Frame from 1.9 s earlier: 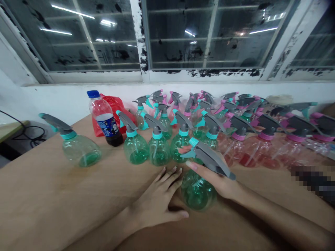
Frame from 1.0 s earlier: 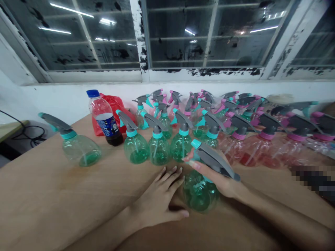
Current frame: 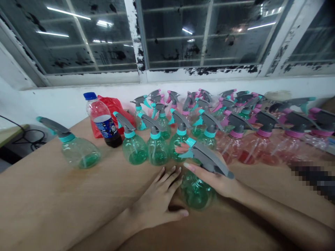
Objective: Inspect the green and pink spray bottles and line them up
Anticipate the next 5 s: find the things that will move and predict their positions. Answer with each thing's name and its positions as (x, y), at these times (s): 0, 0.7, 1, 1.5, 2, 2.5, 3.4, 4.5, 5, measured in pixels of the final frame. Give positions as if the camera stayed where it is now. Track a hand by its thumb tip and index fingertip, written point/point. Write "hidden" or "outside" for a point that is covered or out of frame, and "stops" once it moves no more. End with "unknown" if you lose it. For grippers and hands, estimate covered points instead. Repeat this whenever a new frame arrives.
green spray bottle with grey and teal trigger: (200, 177) (201, 175) (200, 174) (201, 174) (203, 178) (202, 176) (202, 176) (142, 196) (85, 189)
left hand: (188, 217)/(185, 178) (188, 217)/(184, 177) (188, 216)/(185, 177) (189, 217)/(185, 178) (188, 216)/(184, 177) (188, 216)/(185, 177) (188, 217)/(185, 177) (150, 231)/(144, 180) (91, 199)/(84, 178)
right hand: (186, 167)/(180, 152) (187, 162)/(182, 151) (187, 162)/(181, 151) (187, 163)/(181, 150) (190, 162)/(190, 164) (189, 165)/(183, 153) (189, 164)/(186, 157) (113, 189)/(112, 173) (36, 197)/(47, 170)

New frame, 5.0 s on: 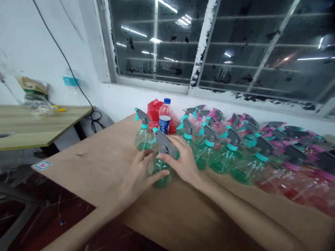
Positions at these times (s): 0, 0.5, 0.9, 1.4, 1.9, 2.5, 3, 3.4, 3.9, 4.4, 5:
green spray bottle with grey and teal trigger: (162, 161) (163, 142) (164, 138) (164, 135) stops
green spray bottle with grey and teal trigger: (186, 142) (184, 143) (183, 146) (203, 175) (246, 197) (255, 190) stops
left hand: (167, 169)/(160, 153) (165, 147)/(160, 138) (167, 142)/(161, 133) (203, 196)/(189, 164) (260, 229)/(243, 190) (237, 218)/(227, 182) (236, 215)/(228, 182) stops
right hand: (160, 152)/(161, 139) (181, 123)/(190, 122) (181, 125)/(184, 125) (204, 150)/(203, 148) (263, 194)/(252, 171) (257, 169)/(254, 171) (255, 169)/(246, 160) (256, 169)/(244, 158) (255, 169)/(250, 166) (255, 170)/(245, 158) (257, 169)/(248, 156)

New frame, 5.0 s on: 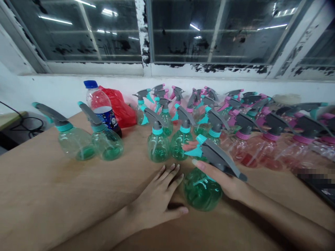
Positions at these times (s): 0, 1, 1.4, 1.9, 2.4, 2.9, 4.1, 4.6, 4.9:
green spray bottle with grey and teal trigger: (206, 178) (206, 179) (206, 179) (208, 180) (206, 179) (206, 179) (171, 192) (118, 178) (125, 151)
left hand: (189, 213)/(184, 174) (188, 213)/(184, 175) (188, 213)/(183, 176) (188, 212)/(184, 175) (189, 213)/(185, 175) (188, 214)/(183, 176) (175, 229)/(166, 174) (120, 194)/(113, 169) (126, 160)/(118, 146)
right hand: (195, 162)/(187, 147) (194, 163)/(188, 149) (195, 164)/(188, 150) (195, 163)/(194, 166) (195, 164)/(187, 148) (195, 163)/(189, 151) (152, 179)/(157, 166) (93, 177)/(103, 141) (140, 125)/(150, 110)

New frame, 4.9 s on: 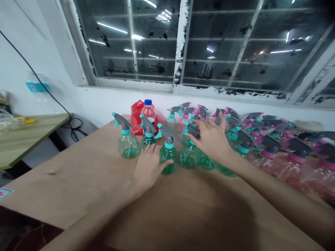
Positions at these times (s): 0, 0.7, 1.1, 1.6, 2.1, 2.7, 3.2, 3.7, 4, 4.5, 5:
green spray bottle with grey and teal trigger: (168, 153) (171, 143) stops
green spray bottle with grey and teal trigger: (189, 148) (195, 160) (218, 190) (249, 198) (245, 185) (242, 183) (242, 183) (243, 185) stops
left hand: (170, 160)/(164, 148) (176, 161)/(168, 147) (232, 217)/(214, 184) (265, 240)/(244, 186) (234, 219)/(223, 180) (229, 213)/(219, 181) (229, 211)/(220, 180) (228, 211)/(218, 180) unknown
right hand: (188, 133)/(195, 122) (195, 139)/(196, 132) (233, 188)/(230, 165) (262, 184)/(253, 170) (247, 167)/(242, 163) (244, 166)/(233, 154) (243, 166)/(233, 154) (245, 170)/(243, 169) (246, 170)/(236, 160) (247, 170)/(241, 164) (245, 168)/(236, 158)

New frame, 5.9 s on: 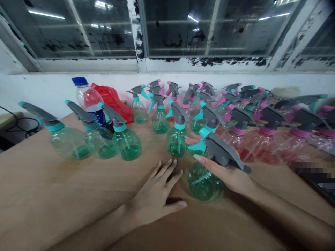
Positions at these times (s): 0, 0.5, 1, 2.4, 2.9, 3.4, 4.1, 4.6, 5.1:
green spray bottle with grey and teal trigger: (209, 170) (209, 170) (211, 173) (210, 172) (186, 174) (153, 164) (152, 140) (150, 136) (150, 136)
green spray bottle with grey and teal trigger: (178, 135) (178, 135) (178, 135) (178, 135) (178, 135) (178, 135) (171, 137) (181, 158) (210, 200)
right hand: (195, 158)/(189, 142) (196, 158)/(189, 144) (197, 160)/(192, 153) (196, 159)/(193, 154) (175, 161)/(174, 147) (132, 156)/(140, 128) (172, 112)/(182, 114) (182, 129)/(190, 129) (233, 215)/(220, 166)

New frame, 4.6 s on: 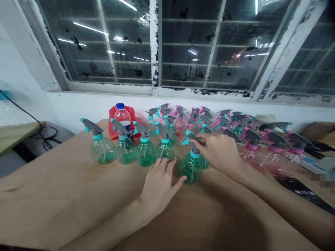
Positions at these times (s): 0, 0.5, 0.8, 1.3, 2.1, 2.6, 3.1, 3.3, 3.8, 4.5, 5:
green spray bottle with grey and teal trigger: (192, 161) (213, 190) (227, 193) (230, 183) (219, 172) stops
left hand: (184, 175)/(176, 161) (218, 216)/(205, 182) (232, 223)/(219, 184) (211, 213)/(202, 173) (201, 203)/(195, 176) stops
right hand: (193, 140)/(197, 141) (227, 190)/(219, 164) (223, 184)/(217, 168) (223, 165)/(220, 164) (209, 162)/(207, 153) (213, 163)/(206, 155) (214, 164)/(208, 155) (214, 162)/(207, 150) (214, 163)/(206, 149) (213, 162)/(209, 159) (213, 163)/(207, 151)

